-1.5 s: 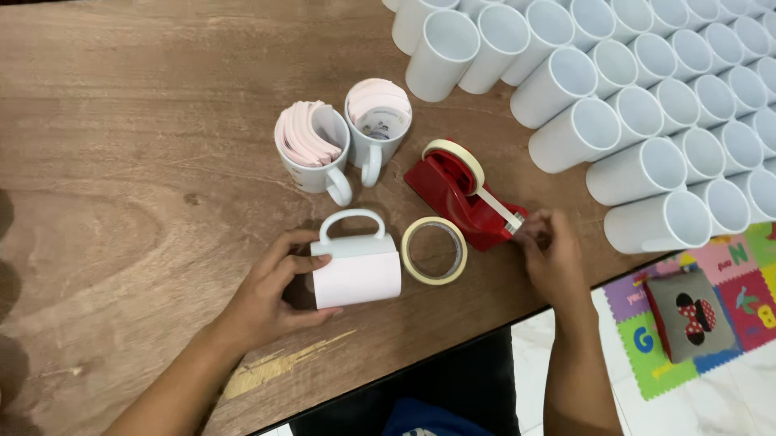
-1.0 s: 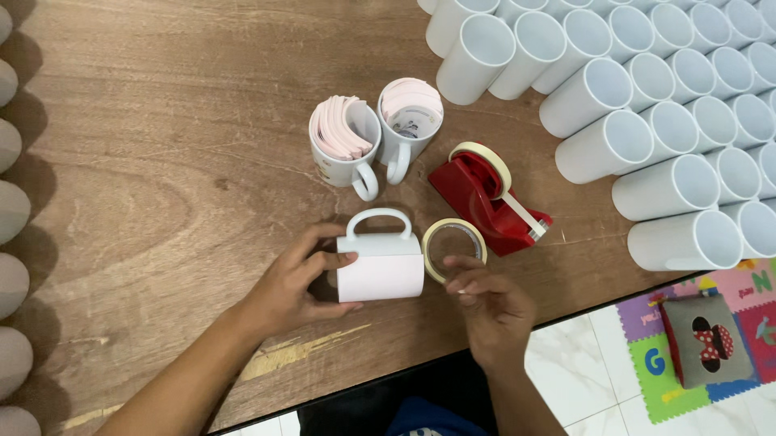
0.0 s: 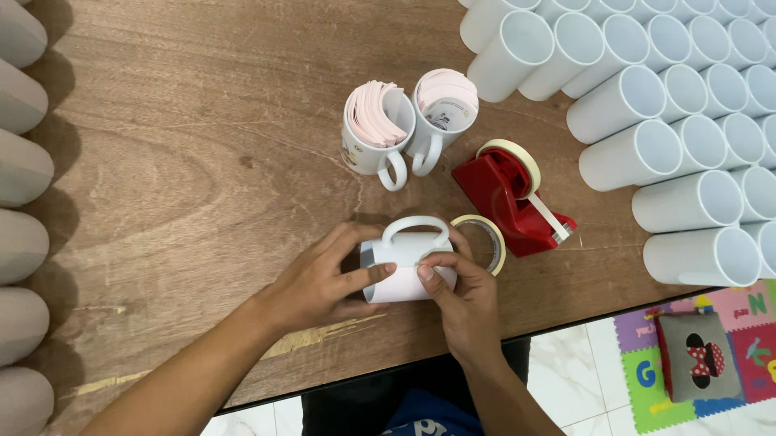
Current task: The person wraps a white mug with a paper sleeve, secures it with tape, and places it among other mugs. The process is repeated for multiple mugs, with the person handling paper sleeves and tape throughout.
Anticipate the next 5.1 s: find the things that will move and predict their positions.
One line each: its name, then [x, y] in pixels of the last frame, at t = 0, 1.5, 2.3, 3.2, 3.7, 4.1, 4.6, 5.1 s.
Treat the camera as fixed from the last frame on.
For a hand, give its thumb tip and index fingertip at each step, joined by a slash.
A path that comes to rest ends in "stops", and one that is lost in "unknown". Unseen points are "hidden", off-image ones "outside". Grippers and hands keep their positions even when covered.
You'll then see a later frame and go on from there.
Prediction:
white mug: [407, 266] [407, 262] [406, 261] [404, 255] stops
pale pink paper sleeve: [405, 283] [409, 275] [407, 274] [408, 264] [407, 257] stops
small piece of masking tape: [415, 265] [409, 260] [407, 256] [403, 244] [399, 235] stops
small piece of masking tape: hidden hidden [564, 226] [478, 298] [428, 305] [409, 289] [406, 290] hidden
left hand: [391, 305]/[393, 266] [386, 302]/[384, 256] [384, 301]/[383, 254] [388, 299]/[378, 243] stops
right hand: [419, 268]/[419, 270] [541, 255]/[544, 242] [573, 232]/[579, 208] [484, 300]/[486, 299] [430, 306]/[439, 291] [412, 287]/[447, 270] [408, 289]/[452, 244] [412, 281]/[424, 287]

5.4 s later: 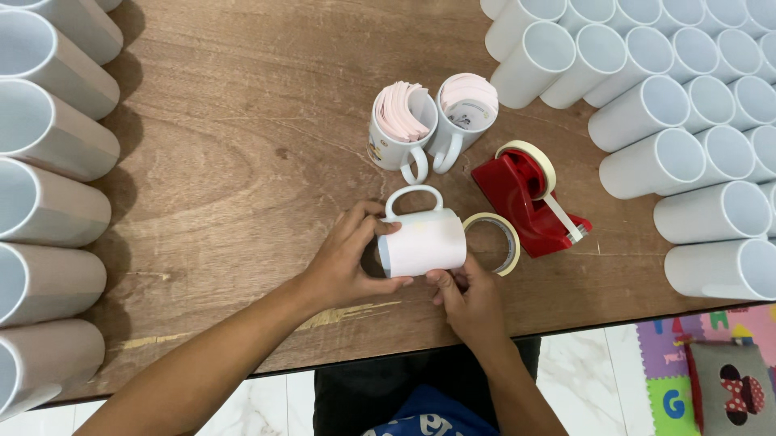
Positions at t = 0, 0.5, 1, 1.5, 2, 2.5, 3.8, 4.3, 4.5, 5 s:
white mug: [422, 242] [421, 241] [420, 244] [410, 276] [394, 270] [395, 260] [396, 261] [394, 261] stops
pale pink paper sleeve: [426, 247] [423, 246] [422, 249] [405, 258] hidden hidden hidden hidden hidden hidden
pale pink paper sleeve: hidden hidden hidden hidden hidden [469, 105] [460, 176] [379, 260] [384, 260] [393, 264]
left hand: [408, 284]/[394, 231] [406, 283]/[402, 222] [414, 285]/[396, 252] [399, 304]/[360, 271] [378, 280]/[340, 246] [380, 266]/[341, 236] [399, 287]/[355, 260] [360, 298]/[352, 258] [385, 287]/[368, 257] [389, 290]/[360, 251]
right hand: [427, 266]/[437, 270] [436, 271]/[440, 267] [437, 274]/[438, 263] [433, 324]/[447, 273] [435, 232]/[440, 214] [473, 105]/[483, 78] [490, 163]/[487, 149] [379, 319]/[371, 287] [397, 280]/[385, 273] [403, 288]/[389, 255]

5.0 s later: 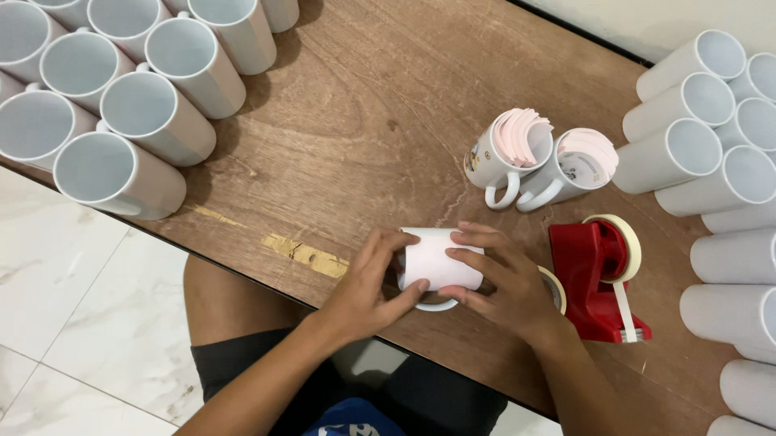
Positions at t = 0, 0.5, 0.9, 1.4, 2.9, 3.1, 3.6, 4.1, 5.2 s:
small piece of masking tape: hidden hidden hidden hidden hidden [634, 334] [639, 327] [634, 345] [462, 239]
left hand: [426, 283]/[420, 236] [429, 289]/[422, 235] [429, 289]/[422, 231] [430, 291]/[421, 234] [429, 294]/[428, 237] stops
right hand: [440, 287]/[445, 251] [449, 286]/[457, 247] [454, 286]/[463, 244] [456, 286]/[462, 244] [676, 360]/[679, 349] [651, 340]/[647, 325] [652, 339]/[640, 336] [634, 358]/[676, 364] [462, 244]/[459, 243]

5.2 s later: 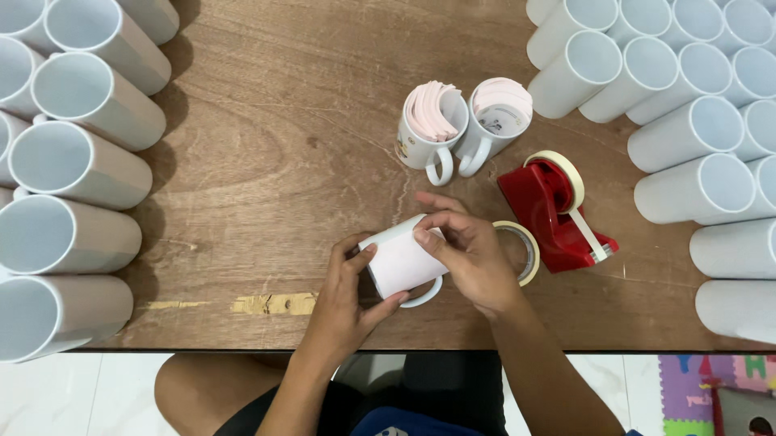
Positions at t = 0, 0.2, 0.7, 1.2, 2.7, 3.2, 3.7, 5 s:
small piece of masking tape: [415, 230] [396, 231] [391, 229] hidden [400, 242] stops
small piece of masking tape: hidden hidden hidden hidden [603, 239] [594, 258] [508, 294] [415, 285]
right hand: [416, 234]/[414, 234] [396, 237]/[396, 236] [395, 233]/[388, 218] [407, 228]/[390, 232] [615, 247]/[603, 247] [601, 265]/[619, 261] [519, 297]/[521, 292] [418, 281]/[439, 266]

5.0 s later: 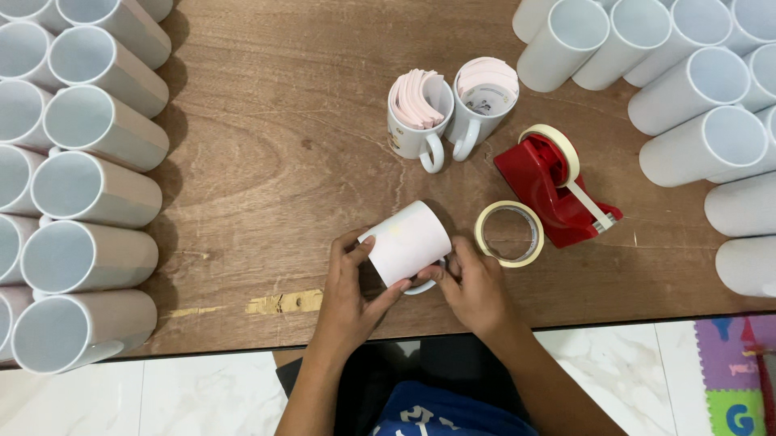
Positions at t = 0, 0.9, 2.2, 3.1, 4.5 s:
white mug: [405, 245] [401, 269] [332, 191] outside outside
pale pink paper sleeve: [407, 246] [418, 269] [340, 220] [212, 23] outside
left hand: [408, 283]/[374, 240] [394, 312]/[402, 264] [301, 217]/[297, 214] [197, 21]/[184, 17] [197, 9]/[183, 3]
right hand: [424, 268]/[443, 252] [439, 308]/[427, 224] [333, 228]/[344, 207] [203, 25]/outside [199, 8]/outside

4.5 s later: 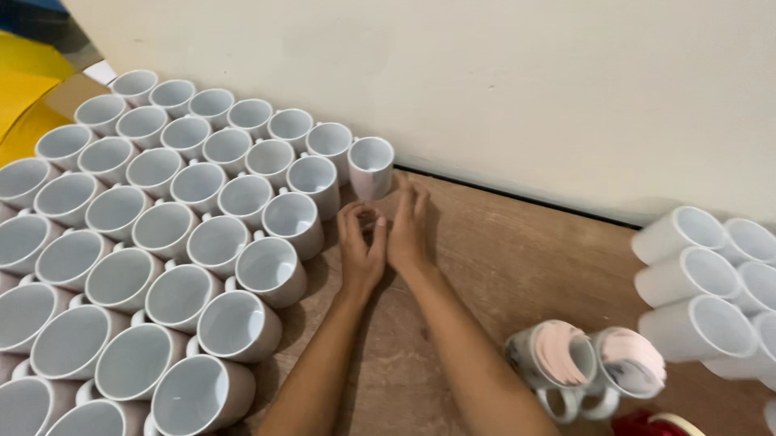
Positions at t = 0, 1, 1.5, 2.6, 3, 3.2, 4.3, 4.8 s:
white mug: [697, 329] [692, 315] [697, 322] outside outside outside outside outside
left hand: [382, 218]/[371, 209] [726, 376]/[712, 335] [679, 354]/[694, 344] outside outside outside outside outside
right hand: [380, 213]/[399, 174] [724, 376]/[716, 329] [738, 380]/[734, 366] outside outside outside outside [588, 400]/[588, 362]

